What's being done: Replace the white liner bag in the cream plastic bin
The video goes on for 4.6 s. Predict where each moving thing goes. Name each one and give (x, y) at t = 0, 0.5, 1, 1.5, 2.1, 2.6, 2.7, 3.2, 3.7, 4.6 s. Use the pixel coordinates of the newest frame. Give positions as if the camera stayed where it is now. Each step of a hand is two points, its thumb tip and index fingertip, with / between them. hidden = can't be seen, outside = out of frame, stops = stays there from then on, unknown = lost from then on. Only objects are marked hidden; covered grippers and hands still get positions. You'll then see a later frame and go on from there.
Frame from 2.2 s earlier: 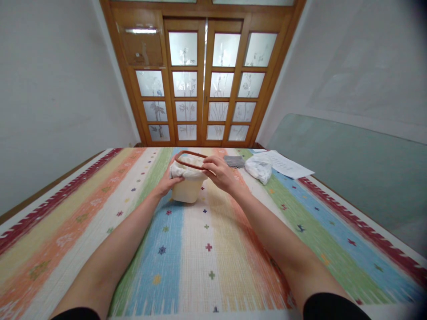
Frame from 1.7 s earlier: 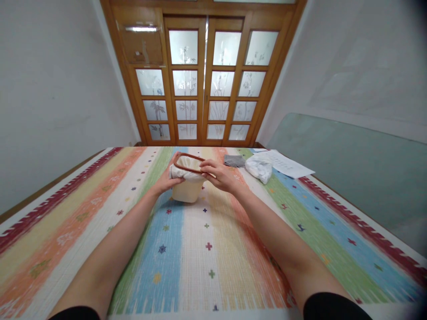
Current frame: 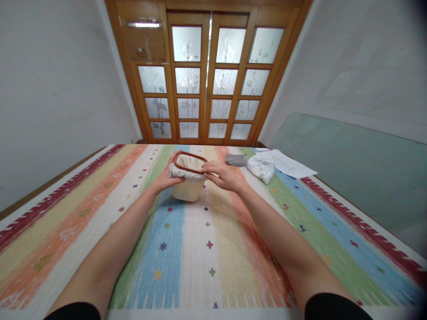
cream plastic bin: (188, 184) (189, 185) (189, 185) (191, 185) (199, 187) (197, 183) stops
brown bin rim ring: (191, 162) (193, 162) (194, 163) (195, 164) (206, 171) (198, 166) stops
white bin liner bag: (187, 170) (189, 170) (189, 171) (191, 171) (200, 175) (196, 172) stops
left hand: (187, 181)/(180, 151) (188, 182)/(184, 153) (187, 181)/(184, 153) (187, 183)/(183, 154) (196, 189)/(194, 159) (192, 184)/(185, 161) (193, 184)/(184, 161) (185, 159)/(189, 156) (187, 166)/(193, 158) (180, 162)/(184, 155)
right hand: (205, 175)/(200, 175) (204, 174)/(206, 179) (205, 173)/(209, 177) (204, 169)/(206, 172) (212, 163)/(206, 160) (208, 162)/(204, 157) (207, 162)/(205, 156) (209, 163)/(205, 157) (209, 164)/(206, 158) (218, 151)/(211, 151)

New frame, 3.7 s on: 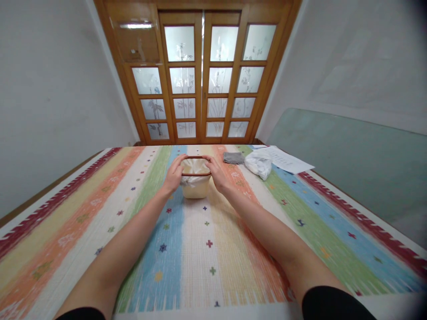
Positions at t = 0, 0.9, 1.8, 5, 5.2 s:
cream plastic bin: (195, 181) (193, 180) (196, 181) (214, 178) (214, 178)
brown bin rim ring: (195, 165) (193, 166) (196, 165) (215, 163) (215, 163)
white bin liner bag: (195, 171) (193, 169) (196, 169) (213, 168) (214, 167)
left hand: (183, 167)/(189, 158) (176, 163)/(180, 156) (182, 158)/(184, 153) (198, 177)/(200, 173) (197, 165)/(194, 155)
right hand: (206, 163)/(202, 157) (214, 149)/(207, 150) (212, 156)/(206, 151) (237, 165)/(232, 162) (241, 158)/(235, 156)

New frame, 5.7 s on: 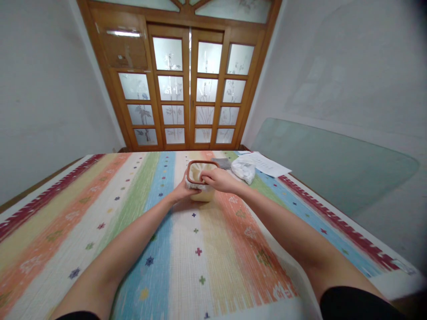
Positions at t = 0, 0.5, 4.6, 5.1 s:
cream plastic bin: (202, 186) (206, 192) (200, 189) (188, 180)
brown bin rim ring: (203, 172) (213, 193) (205, 189) (189, 169)
white bin liner bag: (199, 177) (206, 190) (200, 186) (185, 173)
left hand: (202, 192)/(197, 168) (201, 205)/(200, 176) (196, 202)/(191, 175) unknown
right hand: (203, 178)/(203, 183) (204, 193)/(201, 197) unknown

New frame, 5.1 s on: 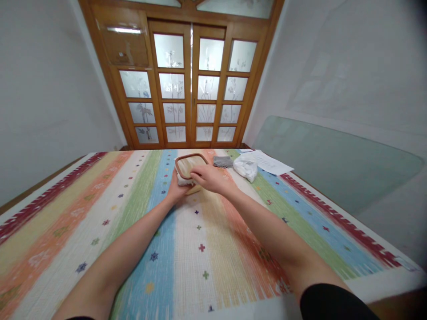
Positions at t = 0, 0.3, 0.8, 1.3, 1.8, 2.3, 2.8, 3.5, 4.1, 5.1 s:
cream plastic bin: (191, 177) (195, 178) (217, 170) (222, 162) stops
brown bin rim ring: (191, 166) (197, 163) (219, 154) (224, 149) stops
white bin liner bag: (188, 171) (194, 168) (215, 160) (221, 153) (225, 153) stops
right hand: (191, 175)/(191, 177) (198, 175)/(198, 172) (218, 164)/(217, 160) (228, 159)/(225, 155) (210, 167)/(206, 162) (187, 190)/(186, 184) (189, 191)/(188, 182) (191, 192)/(189, 184) (190, 194)/(189, 184) (190, 197)/(190, 185)

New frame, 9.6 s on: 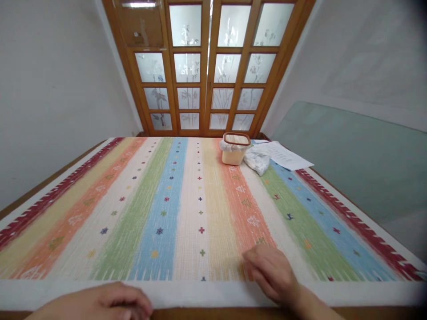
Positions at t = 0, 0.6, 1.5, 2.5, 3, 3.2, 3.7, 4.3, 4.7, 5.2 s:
left hand: (136, 316)/(150, 319) (193, 223)/(200, 219) (211, 216)/(219, 211) (198, 198)/(203, 192) stops
right hand: (254, 266)/(241, 260) (252, 148)/(251, 145) (244, 154)/(251, 150) (234, 157)/(238, 152) (235, 159)/(238, 154) (236, 159)/(240, 155) (234, 161)/(238, 157) (232, 162)/(236, 157) stops

